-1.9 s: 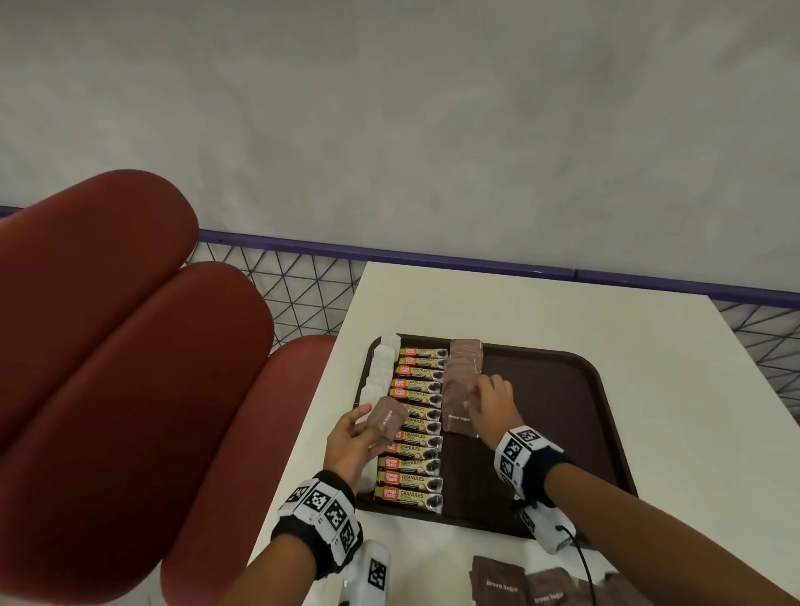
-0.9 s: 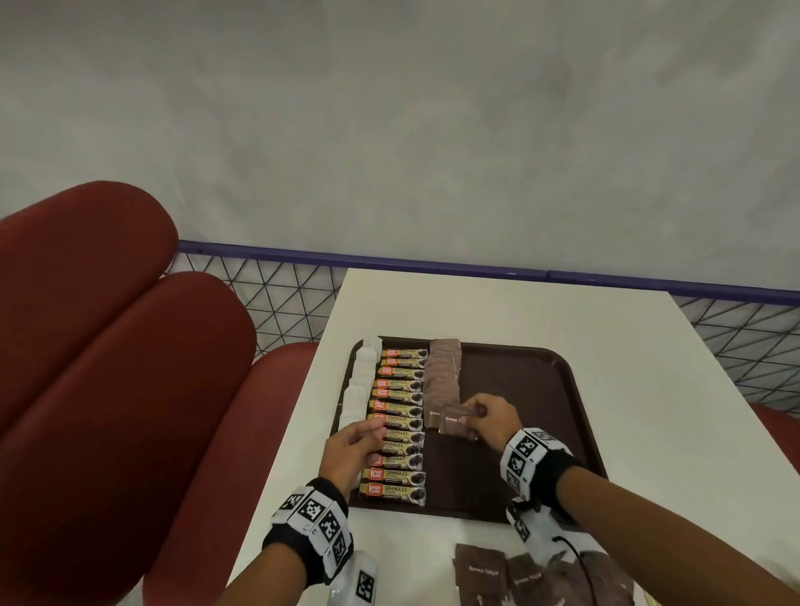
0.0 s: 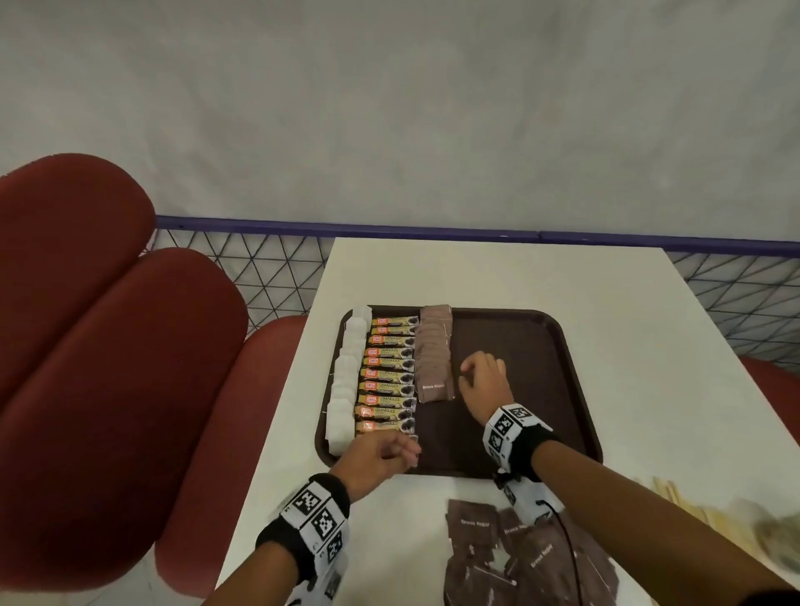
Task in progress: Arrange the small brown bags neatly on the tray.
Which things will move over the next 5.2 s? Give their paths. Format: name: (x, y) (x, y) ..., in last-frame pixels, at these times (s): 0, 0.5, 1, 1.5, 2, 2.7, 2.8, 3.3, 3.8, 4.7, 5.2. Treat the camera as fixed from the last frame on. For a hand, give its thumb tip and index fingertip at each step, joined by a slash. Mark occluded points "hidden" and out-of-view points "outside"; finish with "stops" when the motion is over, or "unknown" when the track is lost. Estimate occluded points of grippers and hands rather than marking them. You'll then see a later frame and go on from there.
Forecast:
brown sugar packet: hidden hidden hidden hidden hidden hidden hidden hidden hidden (422, 447) (451, 386)
bunch of brown sugar packets: (481, 525) (481, 525) (487, 527) (484, 522) (476, 515) (489, 499) (492, 494) (462, 470) (425, 459) (392, 457) (379, 443)
left hand: (412, 458)/(418, 451) (473, 585)/(455, 490) (484, 605)/(457, 484) (478, 585)/(452, 504) (471, 570)/(458, 515) (432, 519)/(439, 512) (438, 488)/(439, 494) (452, 440)/(483, 462) (422, 444)/(442, 448) (402, 462)/(406, 438) (385, 451)/(382, 431)
right hand: (466, 380)/(464, 371) (533, 527)/(527, 489) (540, 571)/(517, 499) (523, 577)/(524, 483) (496, 540)/(502, 483) (492, 547)/(491, 498) (495, 537)/(494, 489) (461, 495)/(467, 447) (417, 474)/(436, 425) (419, 457)/(415, 439) (458, 397)/(464, 393)

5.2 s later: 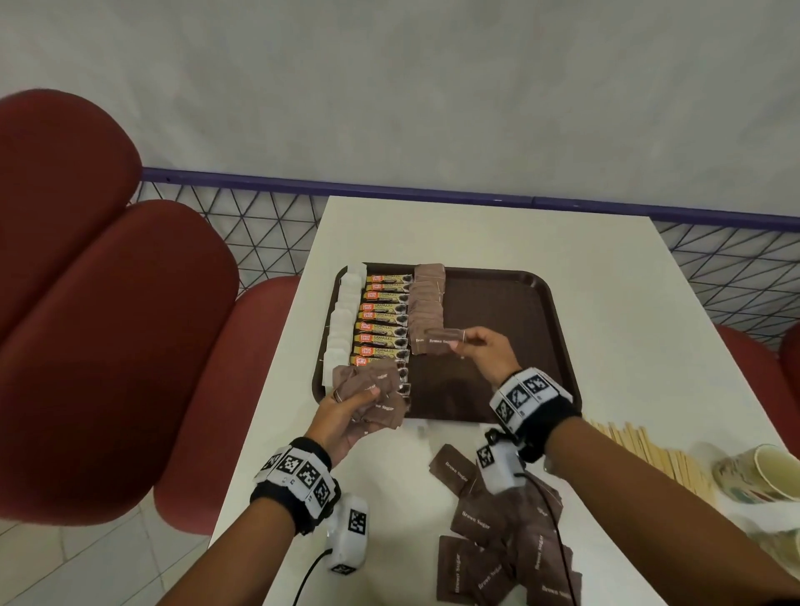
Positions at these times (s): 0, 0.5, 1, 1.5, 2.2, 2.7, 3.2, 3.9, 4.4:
brown sugar packet: (444, 336) (434, 347) (428, 348) (420, 350) hidden hidden hidden hidden hidden
brown sugar packet: hidden hidden hidden hidden hidden hidden hidden (379, 388) (394, 377)
bunch of brown sugar packets: (372, 392) (348, 388) (351, 389) (362, 388) (361, 401) (348, 395) (347, 396) (362, 397) (368, 400)
left hand: (380, 393)/(377, 377) (353, 388)/(350, 368) (351, 391)/(353, 368) (369, 392)/(367, 373) (371, 398)/(368, 374) (351, 391)/(349, 373) (350, 395)/(353, 377) (374, 396)/(372, 373) (380, 408)/(379, 379)
right hand: (450, 347)/(456, 343) (443, 349)/(447, 347) (435, 347)/(448, 338) (411, 351)/(419, 346) (432, 354)/(439, 346) (444, 359)/(447, 351) (436, 358)/(443, 352) (410, 355)/(414, 349) (406, 373)/(410, 368)

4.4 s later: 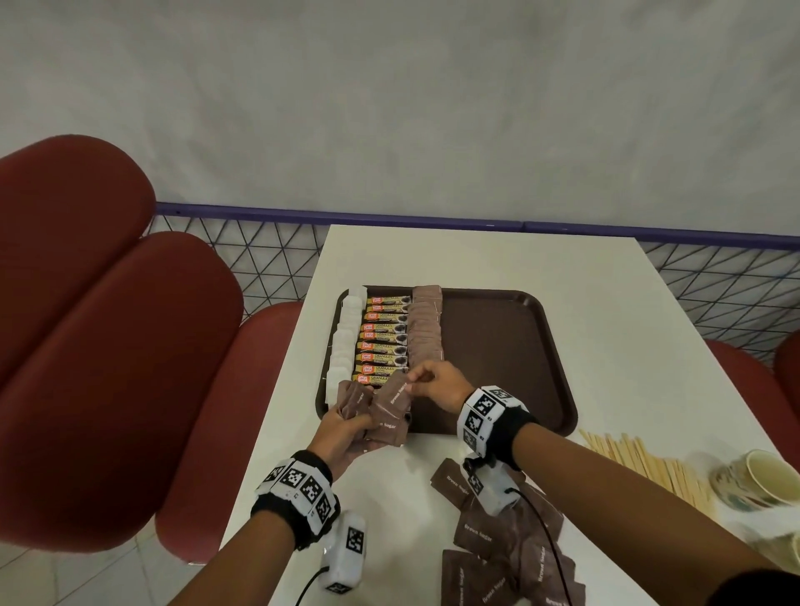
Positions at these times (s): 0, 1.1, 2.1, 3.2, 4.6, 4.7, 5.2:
brown sugar packet: (395, 392) (426, 380) hidden hidden hidden hidden hidden
brown sugar packet: hidden (363, 401) (377, 399) (442, 374) hidden hidden (426, 391)
brown sugar packet: hidden hidden hidden hidden (383, 391) (386, 391) (433, 369)
bunch of brown sugar packets: (370, 415) (333, 401) (342, 396) (334, 396) (349, 397) (349, 398) (340, 398)
left hand: (381, 422)/(380, 394) (356, 406)/(344, 389) (373, 404)/(361, 384) (350, 398)/(349, 387) (368, 395)/(367, 384) stops
right hand: (406, 388)/(409, 382) (436, 383)/(443, 374) (385, 395)/(394, 379) (452, 376)/(453, 369) (384, 400)/(389, 390) (390, 398)/(398, 388) (440, 373)/(444, 370)

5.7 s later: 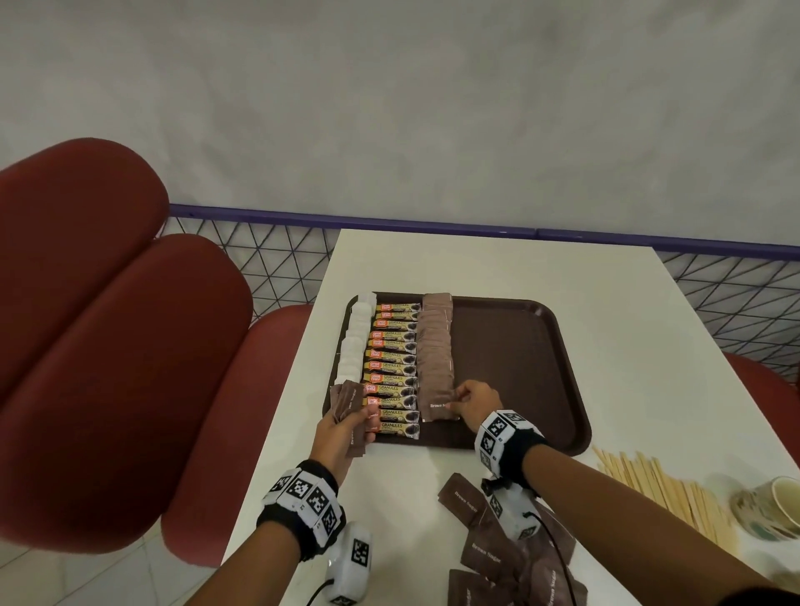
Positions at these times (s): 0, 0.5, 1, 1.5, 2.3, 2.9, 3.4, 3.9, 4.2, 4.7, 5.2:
brown sugar packet: hidden hidden hidden (392, 397) (438, 413) (437, 414) (438, 417) (439, 420) hidden hidden hidden
brown sugar packet: hidden hidden hidden hidden hidden hidden (402, 423) (440, 390) (440, 407) (439, 422) (438, 424)
brown sugar packet: hidden hidden hidden hidden hidden hidden (376, 409) (360, 403) (357, 404) (356, 406) (377, 407)
bunch of brown sugar packets: (349, 410) (355, 410) (369, 419) (372, 422) (347, 412) (354, 413) hidden hidden hidden hidden hidden
left hand: (372, 408)/(371, 393) (376, 402)/(378, 397) (384, 398)/(388, 401) (396, 408)/(397, 401) (364, 408)/(362, 397) (368, 402)/(367, 399) (398, 418)/(398, 412) (376, 400)/(384, 401) (373, 398)/(380, 395) (371, 407)/(373, 399) (376, 406)/(381, 403)
right hand: (448, 406)/(453, 401) (448, 402)/(461, 386) (396, 389)/(387, 379) (404, 403)/(403, 393) (450, 414)/(452, 411) (447, 411)/(462, 400) (424, 407)/(414, 377) (450, 397)/(454, 390) (452, 411)/(455, 405) (454, 424)/(456, 421) (451, 413)/(466, 406)

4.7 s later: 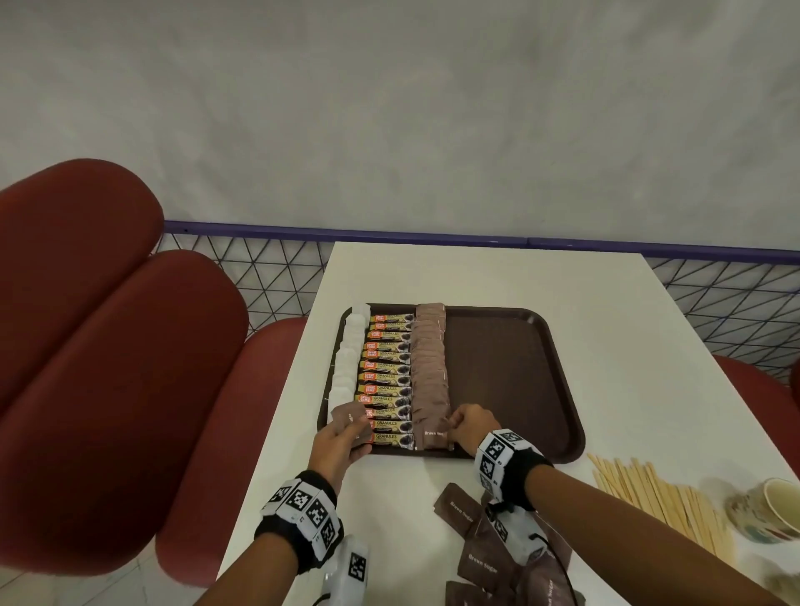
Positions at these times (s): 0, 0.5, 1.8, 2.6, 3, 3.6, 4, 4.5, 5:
brown sugar packet: (350, 417) (371, 418) (487, 327) (460, 313) stops
pile of brown sugar packets: (506, 562) (506, 562) (506, 562) (506, 562) (506, 562) (496, 566) (489, 543) (466, 527) (460, 516)
left hand: (365, 418)/(367, 411) (370, 417)/(375, 415) (399, 373)/(402, 362) (366, 374)/(369, 365) (420, 433)/(431, 428) outside/(459, 486) outside/(474, 490) (452, 558)/(444, 469) (452, 581)/(450, 467)
right hand: (449, 433)/(451, 430) (445, 422)/(459, 415) (495, 334)/(496, 330) (465, 313)/(472, 318) (492, 360)/(496, 355) (552, 593)/(541, 488) (538, 591)/(534, 495) (546, 516)/(537, 476) (492, 563)/(503, 476)

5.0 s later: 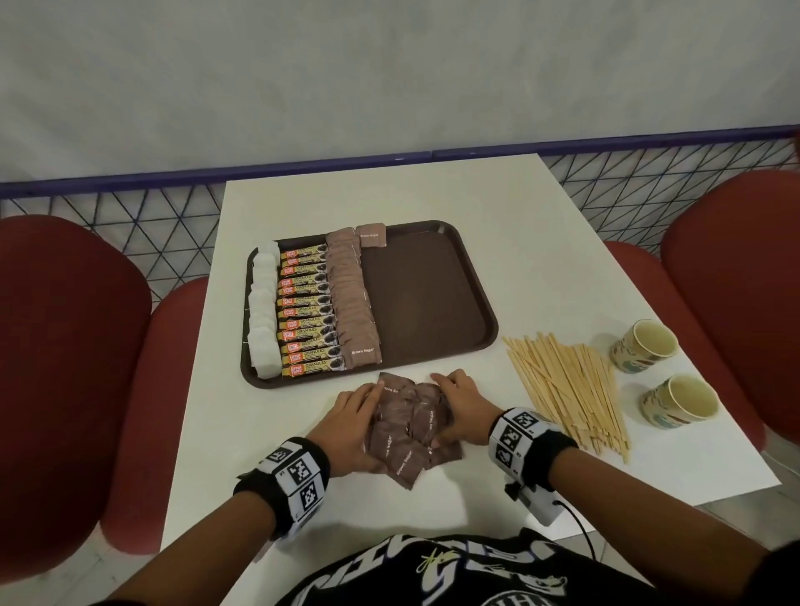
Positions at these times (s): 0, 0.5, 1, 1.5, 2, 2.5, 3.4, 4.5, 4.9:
brown sugar packet: hidden hidden hidden hidden hidden (399, 360) (385, 320) (373, 241) (374, 241)
pile of brown sugar packets: (410, 425) (405, 420) (404, 413) (388, 401) (371, 390) (364, 378) (337, 343) (274, 288) (277, 287)
left hand: (395, 467)/(381, 375) (397, 447)/(383, 363) (400, 430)/(391, 392) (382, 416)/(374, 369) (383, 390)/(371, 356) (383, 358)/(375, 352) (354, 343)/(351, 335) (290, 318)/(298, 301) (298, 308)/(290, 290)
right hand: (429, 443)/(431, 372) (415, 424)/(408, 394) (421, 408)/(412, 386) (419, 389)/(401, 365) (386, 385)/(393, 377) (388, 364)/(396, 359) (397, 324)/(397, 316) (385, 243)/(389, 239) (383, 239)/(397, 230)

